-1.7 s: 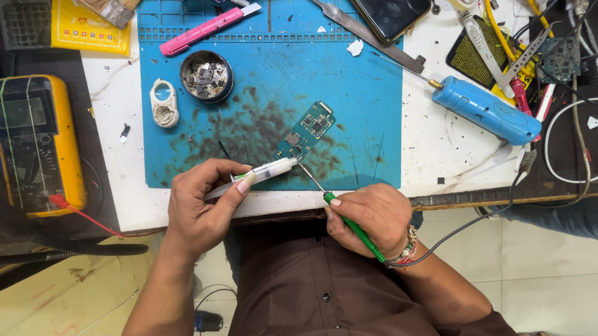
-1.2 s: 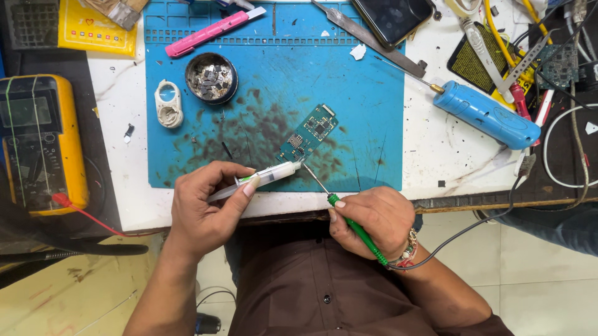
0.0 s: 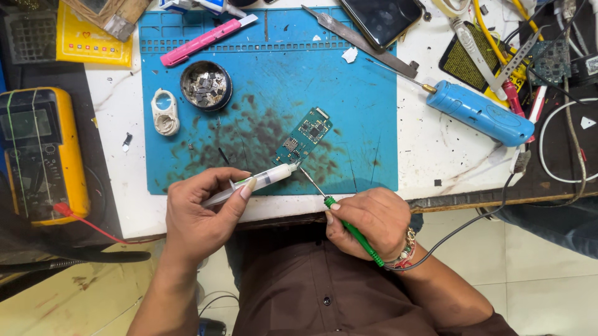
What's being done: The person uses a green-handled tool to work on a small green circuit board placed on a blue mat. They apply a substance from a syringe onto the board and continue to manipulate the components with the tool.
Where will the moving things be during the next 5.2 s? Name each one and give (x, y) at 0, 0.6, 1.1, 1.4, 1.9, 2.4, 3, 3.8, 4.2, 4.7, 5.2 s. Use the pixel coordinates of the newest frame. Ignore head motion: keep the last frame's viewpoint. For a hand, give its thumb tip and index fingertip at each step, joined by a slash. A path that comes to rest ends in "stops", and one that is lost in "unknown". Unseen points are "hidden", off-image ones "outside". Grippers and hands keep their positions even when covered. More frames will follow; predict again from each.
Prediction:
syringe of white paste: (253, 184) (228, 167) (201, 152) stops
left hand: (250, 187)/(247, 177) (229, 179)/(213, 162) (264, 191)/(254, 177) (283, 188)/(281, 175) (283, 187)/(281, 174) unknown

